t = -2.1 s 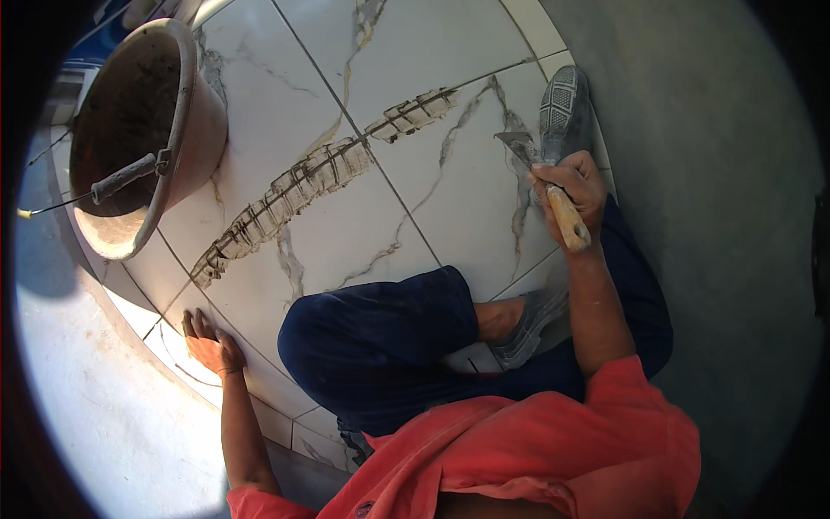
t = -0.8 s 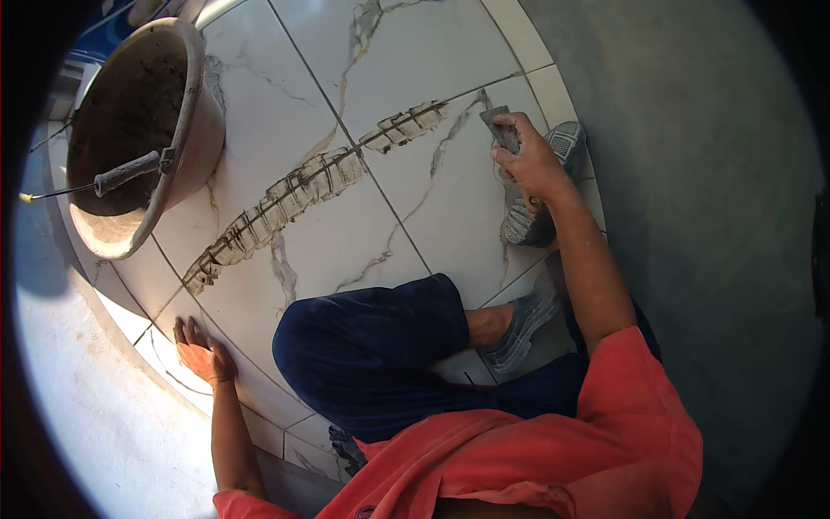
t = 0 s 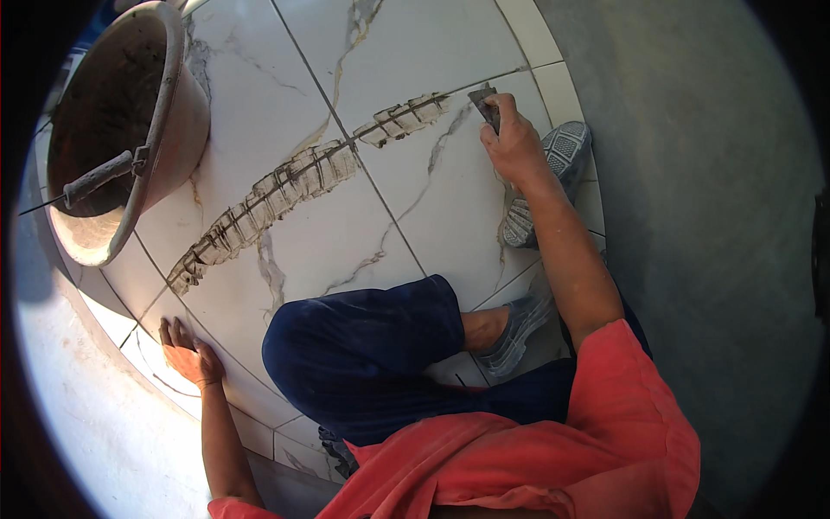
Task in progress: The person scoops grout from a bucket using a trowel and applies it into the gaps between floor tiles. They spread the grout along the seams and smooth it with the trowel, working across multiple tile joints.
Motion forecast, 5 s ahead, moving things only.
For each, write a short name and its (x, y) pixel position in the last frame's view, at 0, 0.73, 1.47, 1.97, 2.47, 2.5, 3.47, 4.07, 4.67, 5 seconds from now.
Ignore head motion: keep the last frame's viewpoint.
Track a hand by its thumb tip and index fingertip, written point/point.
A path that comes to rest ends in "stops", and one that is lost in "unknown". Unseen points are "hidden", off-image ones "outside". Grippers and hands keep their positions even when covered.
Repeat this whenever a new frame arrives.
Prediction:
wooden-handled metal trowel: (492, 115) (458, 108) (477, 101) (465, 106) (468, 98) (473, 105) (498, 88) (513, 105) outside (146, 86)
left hand: (194, 337)/(173, 319) (193, 337)/(173, 320) (193, 338)/(174, 319) (193, 336)/(173, 318) (194, 336)/(174, 319) (193, 335)/(173, 319) (192, 337)/(173, 319) (192, 339)/(172, 320) (205, 340)/(182, 314) (211, 341)/(188, 315)
right hand: (483, 126)/(491, 101) (460, 119)/(458, 96) (478, 114)/(475, 94) (468, 112)/(465, 95) (473, 110)/(469, 91) (475, 114)/(471, 96) (497, 100)/(495, 83) (511, 105)/(508, 90) (412, 14)/outside (161, 74)/(153, 78)

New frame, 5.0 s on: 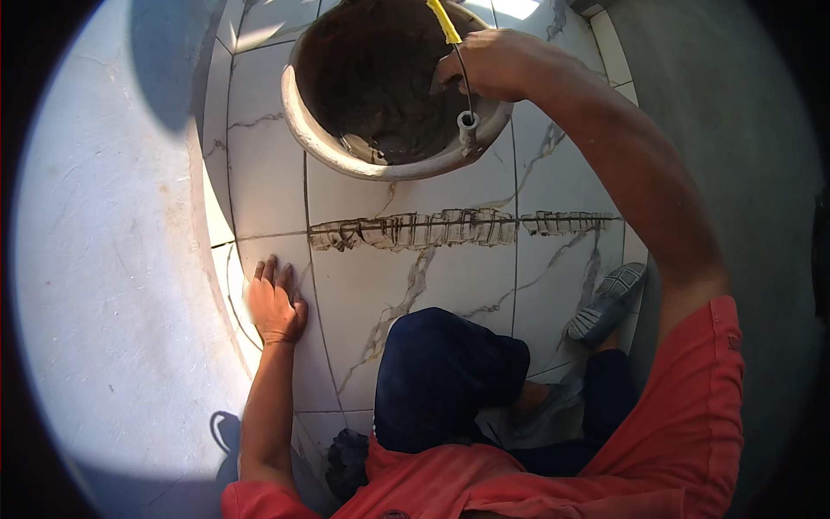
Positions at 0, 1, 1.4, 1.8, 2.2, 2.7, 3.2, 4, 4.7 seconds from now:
wooden-handled metal trowel: (441, 80) (571, 75) (630, 231) (611, 233) (613, 231) (614, 229) (618, 234) (609, 241) (598, 246)
left hand: (292, 303)/(285, 268) (291, 301)/(285, 265) (285, 289)/(263, 259) (276, 288)/(250, 260) (272, 289)/(246, 258) (275, 292)/(257, 265) stops
right hand: (466, 89)/(446, 79) (584, 76)/(561, 72) (626, 233)/(625, 217) (608, 237)/(613, 223) (612, 238)/(613, 224) (613, 236)/(615, 224) (615, 238)/(617, 228) (609, 241)/(609, 230) (601, 245)/(601, 234)

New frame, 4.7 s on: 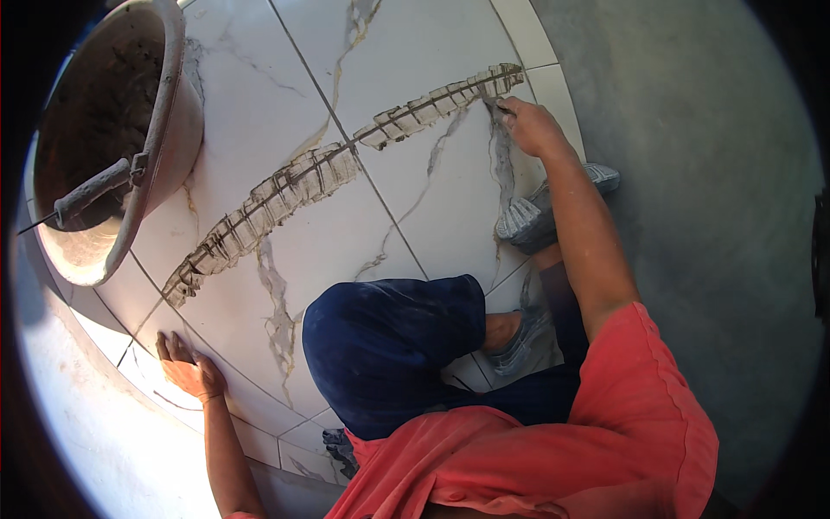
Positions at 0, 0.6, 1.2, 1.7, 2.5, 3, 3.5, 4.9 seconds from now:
wooden-handled metal trowel: (503, 110) (477, 82) (485, 103) (451, 93) (429, 110) (427, 135) (395, 120) (350, 148)
right hand: (505, 109)/(502, 94) (485, 96)/(481, 83) (482, 109)/(476, 95) (461, 109)/(456, 93) (438, 121)/(433, 106) (429, 133)/(426, 117) (405, 139)/(400, 122) (371, 159)/(357, 144)

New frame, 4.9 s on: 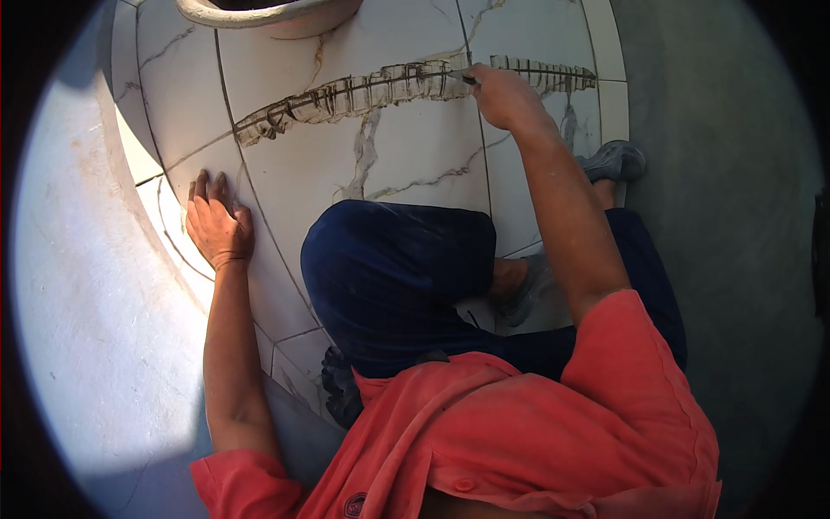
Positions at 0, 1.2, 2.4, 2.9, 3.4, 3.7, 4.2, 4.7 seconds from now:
wooden-handled metal trowel: (468, 79) (414, 73) (372, 84) (359, 123) (348, 114) (333, 131) (308, 89) (279, 114)
right hand: (485, 92)/(472, 79) (440, 93)/(428, 81) (396, 97)/(390, 92) (377, 121)/(372, 111) (365, 120)/(363, 114) (350, 125)/(349, 119) (329, 103)/(326, 97) (304, 115)/(304, 110)

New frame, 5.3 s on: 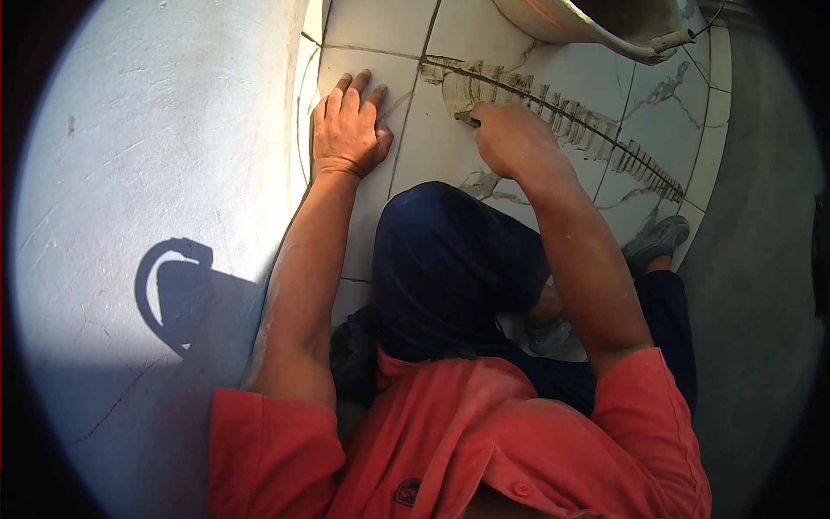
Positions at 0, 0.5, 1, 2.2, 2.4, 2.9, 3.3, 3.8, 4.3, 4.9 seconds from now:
wooden-handled metal trowel: (471, 121) (588, 194) (636, 184) (633, 269) (627, 263) (610, 152) (603, 141) (590, 138) (602, 148) (600, 158)
left hand: (373, 125)/(379, 88) (367, 123)/(374, 85) (348, 124)/(353, 85) (626, 284)/(629, 266) (627, 277)/(633, 257) (598, 161)/(611, 147) (596, 151)/(603, 143) (580, 148)/(591, 141) (599, 154)/(598, 149) (595, 166)/(597, 157)
right hand: (495, 135)/(492, 133) (584, 207)/(588, 180) (634, 190)/(637, 168) (634, 274)/(632, 267) (629, 268)/(627, 266) (648, 295)/(655, 293) (641, 287)/(651, 284) (640, 285)/(651, 282) (642, 282)/(654, 279) (648, 280)/(651, 277)

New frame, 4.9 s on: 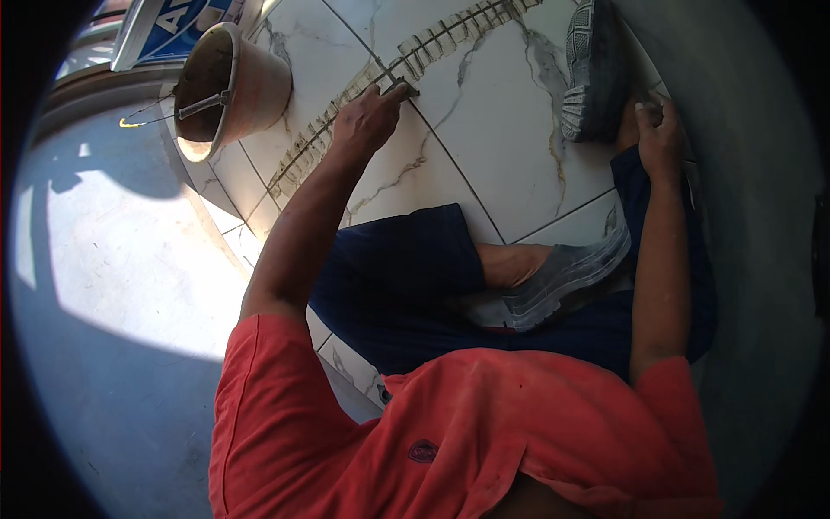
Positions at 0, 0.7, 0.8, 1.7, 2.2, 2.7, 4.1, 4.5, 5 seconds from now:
wooden-handled metal trowel: (398, 91) (384, 90) (396, 86) (396, 119) (399, 116) (413, 122) (370, 121) (406, 132) (411, 140)
left hand: (396, 104)/(404, 91) (379, 102)/(391, 94) (389, 100)/(400, 90) (393, 134)/(399, 120) (395, 140)/(404, 119) (410, 142)/(419, 124) (366, 130)/(378, 120) (403, 151)/(414, 129) (405, 160)/(417, 138)
right hand: (641, 101)/(652, 92) (634, 99)/(647, 86) (634, 96)/(648, 86) (630, 97)/(642, 85) stops

